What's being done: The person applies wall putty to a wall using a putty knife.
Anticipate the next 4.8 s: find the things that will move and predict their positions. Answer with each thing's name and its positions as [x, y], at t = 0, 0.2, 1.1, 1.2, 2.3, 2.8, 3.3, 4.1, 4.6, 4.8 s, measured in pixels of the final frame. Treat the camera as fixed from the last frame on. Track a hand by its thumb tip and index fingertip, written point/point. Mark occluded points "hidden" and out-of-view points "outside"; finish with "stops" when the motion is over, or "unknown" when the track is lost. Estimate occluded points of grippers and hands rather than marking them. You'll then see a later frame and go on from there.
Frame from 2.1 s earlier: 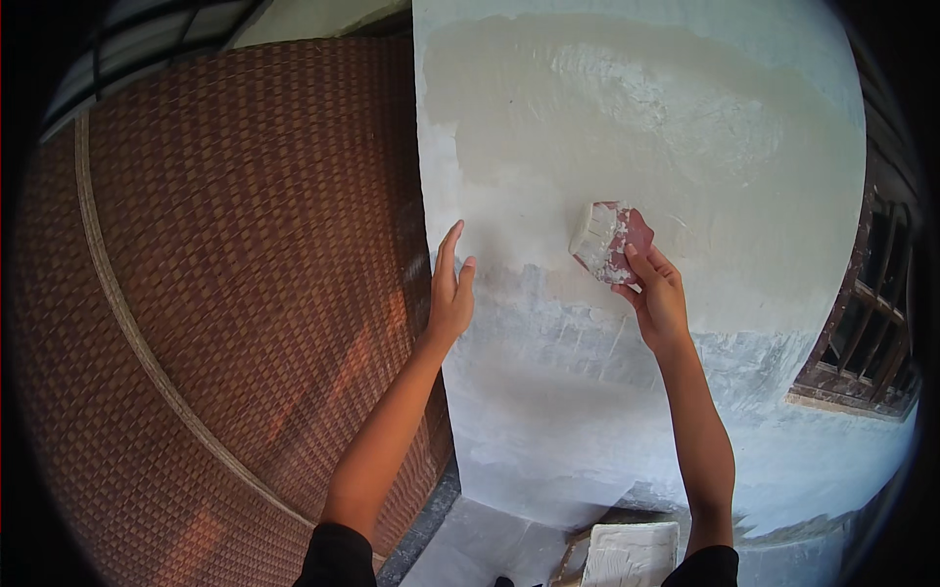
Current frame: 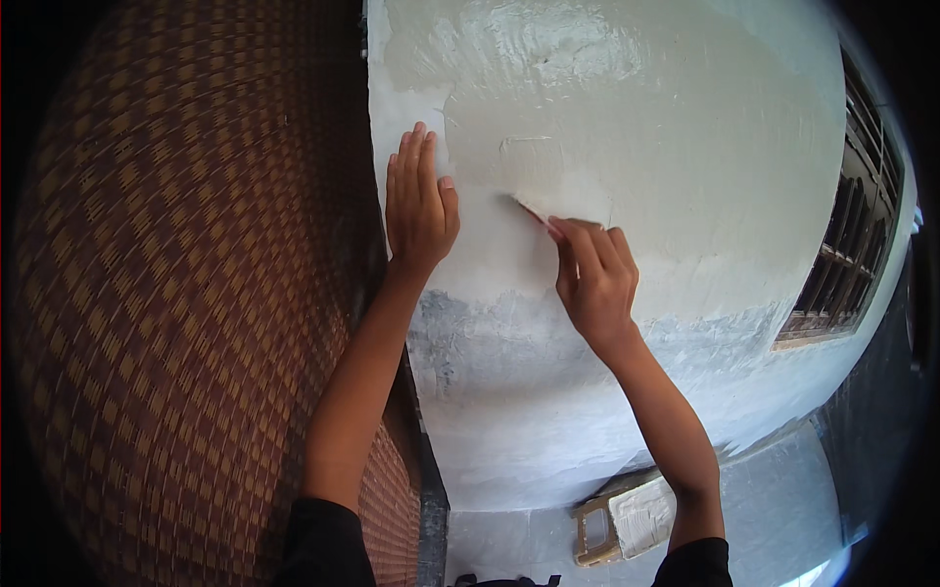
red hexagonal putty scraper: [552, 220] [565, 193] [645, 124] [580, 144] [615, 108] [624, 114] [640, 100] [655, 125] [662, 125] [554, 159]
right hand: [562, 241]/[557, 229] [577, 200]/[586, 200] [644, 126]/[645, 128] [600, 145]/[608, 141] [628, 113]/[634, 112] [633, 117]/[634, 117] [647, 99]/[644, 100] [661, 125]/[660, 126] [664, 126]/[661, 127] [588, 149]/[591, 143]

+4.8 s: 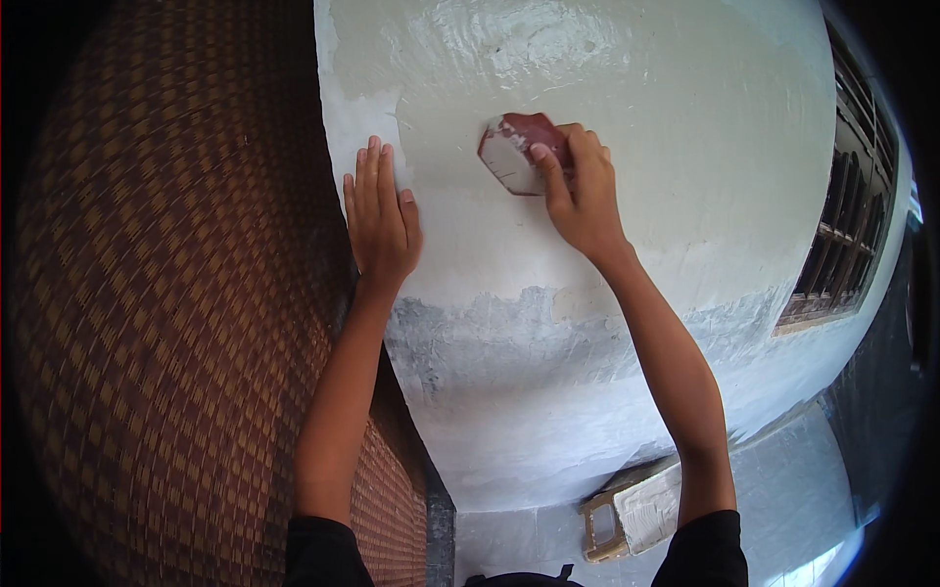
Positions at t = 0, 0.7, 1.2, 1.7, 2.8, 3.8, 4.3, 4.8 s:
red hexagonal putty scraper: [524, 153] [612, 139] [566, 166] [633, 144] [556, 121] [616, 104] [619, 113] [581, 145]
right hand: [560, 139]/[563, 133] [628, 143]/[625, 143] [594, 155]/[601, 150] [641, 144]/[638, 145] [583, 114]/[587, 113] [632, 104]/[637, 107] [627, 113]/[627, 114] [610, 138]/[613, 136]

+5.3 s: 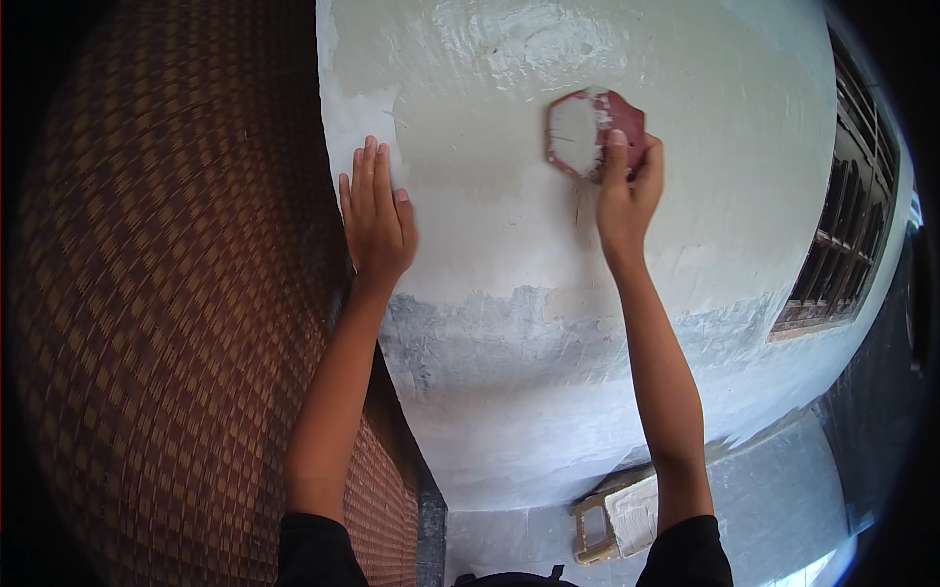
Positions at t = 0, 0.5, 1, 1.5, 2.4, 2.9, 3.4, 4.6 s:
red hexagonal putty scraper: [595, 134] [580, 123] [588, 145] [571, 156] [610, 145] [593, 140] [552, 139] [445, 156]
right hand: [595, 134]/[597, 135] [604, 124]/[604, 126] [607, 143]/[609, 144] [597, 152]/[600, 151] [614, 143]/[614, 146] [602, 143]/[599, 144] [576, 145]/[578, 142] [469, 146]/[476, 130]

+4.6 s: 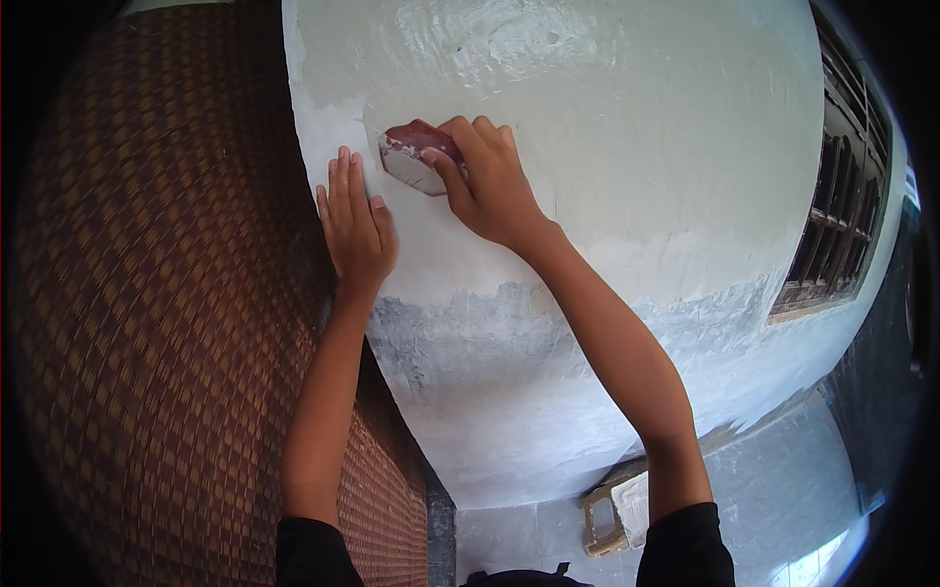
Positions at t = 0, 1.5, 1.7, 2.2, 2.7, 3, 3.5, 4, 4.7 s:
red hexagonal putty scraper: [421, 157] [607, 134] [521, 155] [533, 141] [536, 107] [552, 90] [454, 143] [518, 134] [674, 221]
right hand: [445, 146]/[451, 129] [621, 137]/[620, 141] [546, 155]/[548, 149] [556, 145]/[560, 140] [558, 112]/[560, 107] [570, 92]/[578, 91] [486, 127]/[491, 111] [544, 134]/[547, 129] [692, 227]/[682, 227]

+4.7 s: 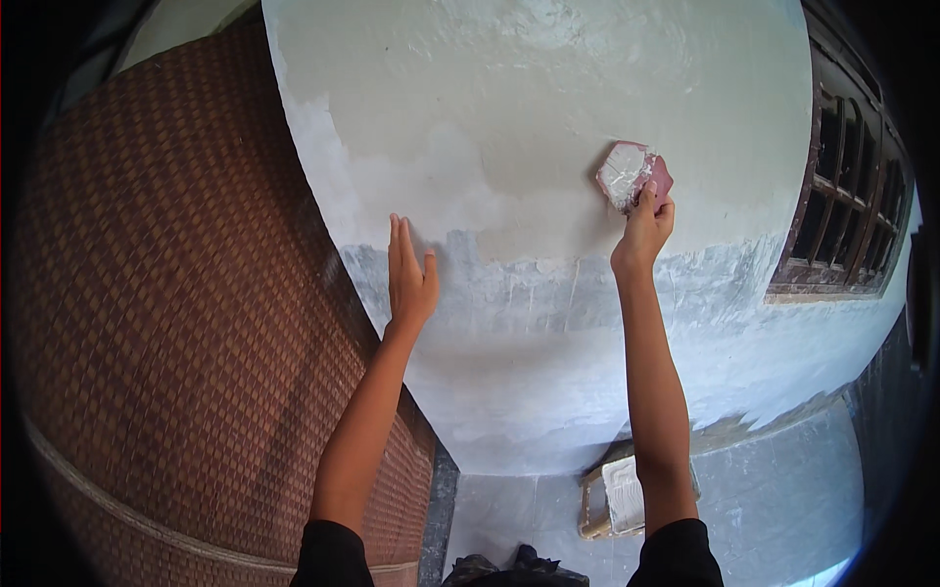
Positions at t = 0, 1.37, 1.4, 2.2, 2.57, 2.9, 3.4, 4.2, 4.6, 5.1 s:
red hexagonal putty scraper: [633, 178] [626, 474] [625, 473] [632, 499] [634, 525] [634, 511] [629, 514] [653, 507] [662, 498] [661, 447]
left hand: [428, 250]/[401, 216] [603, 524]/[596, 514] [604, 522]/[596, 512] unknown
right hand: [650, 182]/[645, 184] [635, 475]/[632, 470] [633, 473]/[630, 468] [641, 500]/[636, 496] [643, 522]/[635, 521] [641, 507]/[635, 503] [632, 508]/[627, 506] [648, 501]/[640, 502] [663, 492]/[654, 486] [672, 451]/[672, 441]

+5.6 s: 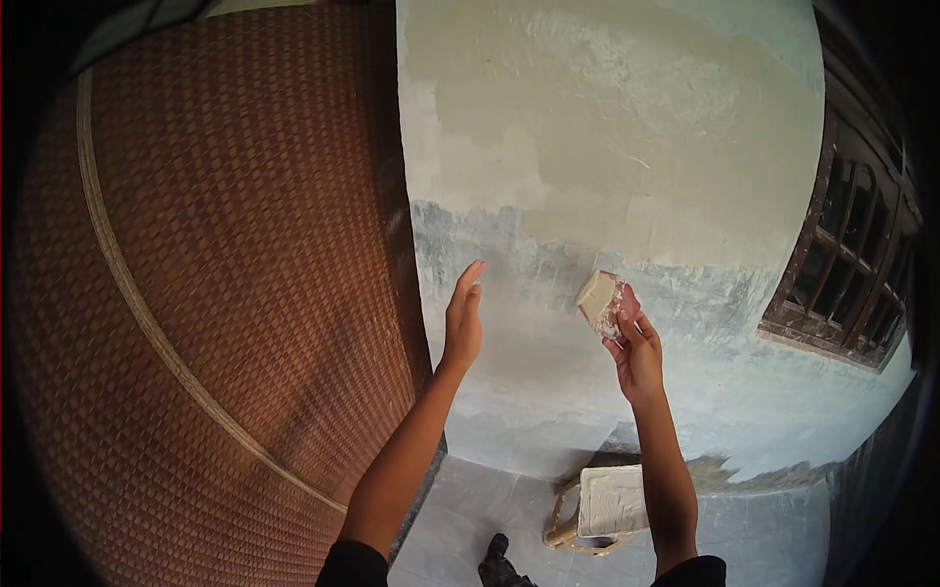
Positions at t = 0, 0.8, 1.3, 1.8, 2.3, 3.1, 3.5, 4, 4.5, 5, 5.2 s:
red hexagonal putty scraper: [607, 305] [523, 130] [528, 151] [531, 172] [519, 215] [530, 144] [545, 138] [556, 145] [595, 150] [566, 168] [586, 162]
left hand: [475, 285]/[477, 261] [442, 148]/[435, 124] [449, 151]/[439, 125] [449, 148]/[438, 122] [457, 143]/[446, 115] [457, 147]/[446, 116] unknown
right hand: [623, 313]/[618, 302] [538, 151]/[527, 129] [536, 179]/[522, 155] [536, 202]/[528, 172] [529, 246]/[512, 215] [537, 146]/[546, 143] [559, 133]/[568, 130] [570, 140]/[578, 139] [598, 145]/[602, 147] [584, 159]/[591, 159] [592, 158]/[598, 158]

